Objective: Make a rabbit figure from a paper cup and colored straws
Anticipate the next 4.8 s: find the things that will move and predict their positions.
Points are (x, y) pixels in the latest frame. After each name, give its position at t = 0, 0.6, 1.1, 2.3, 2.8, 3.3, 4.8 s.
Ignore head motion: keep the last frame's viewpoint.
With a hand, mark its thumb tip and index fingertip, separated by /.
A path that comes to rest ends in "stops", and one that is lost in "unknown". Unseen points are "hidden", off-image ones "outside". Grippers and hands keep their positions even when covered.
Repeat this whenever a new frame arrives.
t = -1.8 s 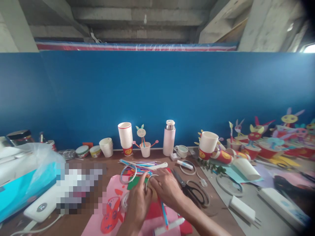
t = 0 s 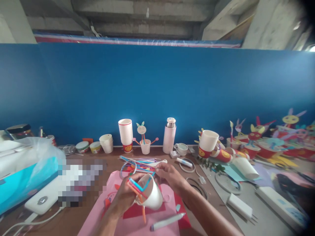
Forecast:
white paper cup with colored straws: (150, 193) (145, 198) (142, 202) (153, 180) (154, 186) (154, 186) (159, 185)
left hand: (147, 181)/(150, 179) (144, 182)/(147, 181) (143, 183)/(147, 184) (158, 190)/(156, 167) (160, 200)/(157, 174) (157, 199)/(155, 175) (146, 187)/(152, 171)
right hand: (155, 169)/(157, 171) (154, 168)/(157, 171) (157, 165)/(156, 164) (162, 161)/(161, 163) (162, 175)/(161, 178) (162, 177)/(163, 180) (162, 167)/(162, 170)

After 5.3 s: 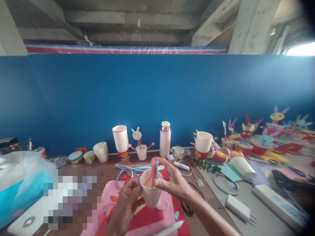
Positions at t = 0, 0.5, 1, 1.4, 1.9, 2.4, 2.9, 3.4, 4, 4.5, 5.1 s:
white paper cup with colored straws: (151, 189) (152, 187) (154, 185) (155, 184) (154, 188) (157, 194) (158, 195) (152, 194) (146, 194) (144, 191) (145, 189)
left hand: (142, 185)/(142, 188) (141, 183)/(142, 189) (141, 185)/(138, 190) (140, 182)/(142, 179) (158, 198)/(158, 180) (158, 204)/(159, 191) (160, 206)/(160, 194) unknown
right hand: (153, 182)/(153, 163) (151, 196)/(151, 159) (157, 188)/(155, 157) (156, 185)/(156, 156) (155, 180)/(152, 165) (159, 180)/(154, 180) (160, 179)/(159, 182) (168, 173)/(162, 171) (168, 186)/(163, 190) (165, 185)/(161, 187) (162, 180)/(162, 185)

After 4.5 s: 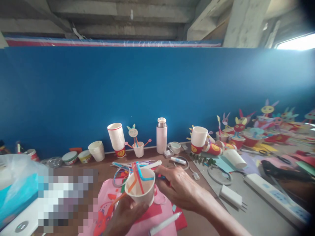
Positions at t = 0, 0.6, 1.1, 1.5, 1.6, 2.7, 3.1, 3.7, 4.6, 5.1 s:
white paper cup with colored straws: (141, 187) (142, 186) (137, 180) (132, 179) (133, 179) (136, 179) (136, 180) (133, 191) (129, 199) (116, 199)
left hand: (149, 199)/(150, 188) (147, 197)/(149, 181) (139, 183)/(141, 174) (135, 180)/(136, 169) (136, 181)/(137, 170) (127, 177)/(136, 169) (128, 178)/(137, 169) (120, 175)/(123, 171) (116, 180)/(118, 175) (91, 184)/(95, 181)
right hand: (161, 180)/(158, 183) (158, 176)/(158, 181) (157, 169)/(154, 166) (141, 200)/(140, 180) (139, 201)/(139, 181) (137, 197)/(136, 182) (138, 198)/(137, 183) (138, 208)/(137, 190) (134, 220)/(133, 195) (151, 180)/(147, 179)

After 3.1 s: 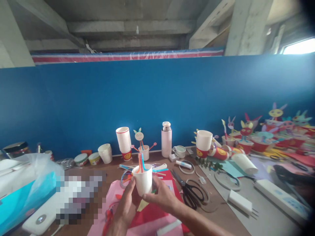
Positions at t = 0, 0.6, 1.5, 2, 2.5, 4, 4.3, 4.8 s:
white paper cup with colored straws: (143, 180) (140, 190) (136, 198) (125, 196) (143, 214) (139, 210) (137, 210) (129, 201)
left hand: (136, 177)/(143, 170) (129, 173)/(131, 170) (125, 178)/(126, 175) (104, 180)/(106, 178) (132, 186)/(134, 185) (132, 187)/(132, 183) (127, 185)/(127, 182) (112, 180)/(112, 178)
right hand: (145, 197)/(144, 183) (145, 207)/(144, 190) (141, 219)/(140, 194) (157, 181)/(153, 180) (165, 170)/(163, 173) (173, 175)/(173, 175) (173, 175)/(172, 175) (171, 177)/(171, 177)

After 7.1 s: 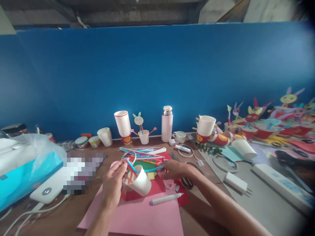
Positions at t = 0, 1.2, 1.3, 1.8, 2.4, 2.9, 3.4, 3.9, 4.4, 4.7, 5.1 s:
white paper cup with colored straws: (139, 181) (131, 154) (131, 154) (130, 152) (117, 151) (117, 152) (118, 151) (120, 150) stops
clear tape roll: hidden (129, 183) (129, 183) (129, 183) (129, 183) (129, 183) (130, 180) (149, 190) (152, 183) (160, 168) (160, 169)
left hand: (128, 164)/(128, 160) (112, 163)/(109, 162) (113, 164)/(111, 162) (115, 166)/(113, 163) (103, 169)/(103, 165) (103, 169)/(103, 166) (102, 168)/(102, 165) (104, 167)/(103, 163) (104, 167)/(103, 163) (101, 168)/(101, 165) (105, 169)/(104, 164)
right hand: (163, 175)/(163, 176) (166, 156)/(164, 159) (167, 157)/(164, 159) (168, 158)/(165, 161) (155, 183)/(151, 186) (148, 177)/(145, 174) (131, 191)/(126, 169) (153, 205)/(145, 177) (154, 191)/(149, 168) (162, 173)/(158, 155) (163, 174)/(158, 156)

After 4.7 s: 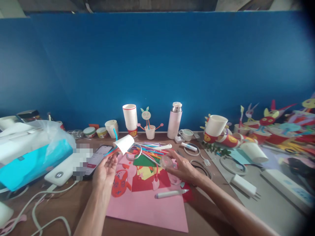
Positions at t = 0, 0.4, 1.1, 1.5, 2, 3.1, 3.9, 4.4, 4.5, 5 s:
white paper cup with colored straws: (125, 144) (126, 145) (127, 150) (130, 151) stops
clear tape roll: (166, 163) (167, 164) (165, 167) (165, 166) (159, 170) (144, 159) (136, 156) (139, 171) (140, 179) (143, 195)
white marker pen: (171, 193) (171, 193) (171, 193) (171, 193) (171, 193) (171, 193) (168, 191) (169, 186) (169, 186) (167, 173)
left hand: (109, 157)/(109, 155) (113, 159)/(112, 154) (114, 160)/(113, 156) (113, 157)/(104, 149) (156, 168)/(153, 158) (145, 159)/(145, 154) (137, 154)/(137, 149) (145, 176)/(141, 164) (145, 183)/(141, 169) (143, 201)/(146, 182)
right hand: (168, 168)/(166, 151) (169, 170)/(166, 151) (169, 173)/(164, 156) (168, 172)/(164, 154) (160, 179)/(160, 156) (170, 165)/(167, 159) (176, 192)/(174, 188) (176, 187)/(175, 185) (176, 188)/(174, 186) (175, 175)/(174, 176)

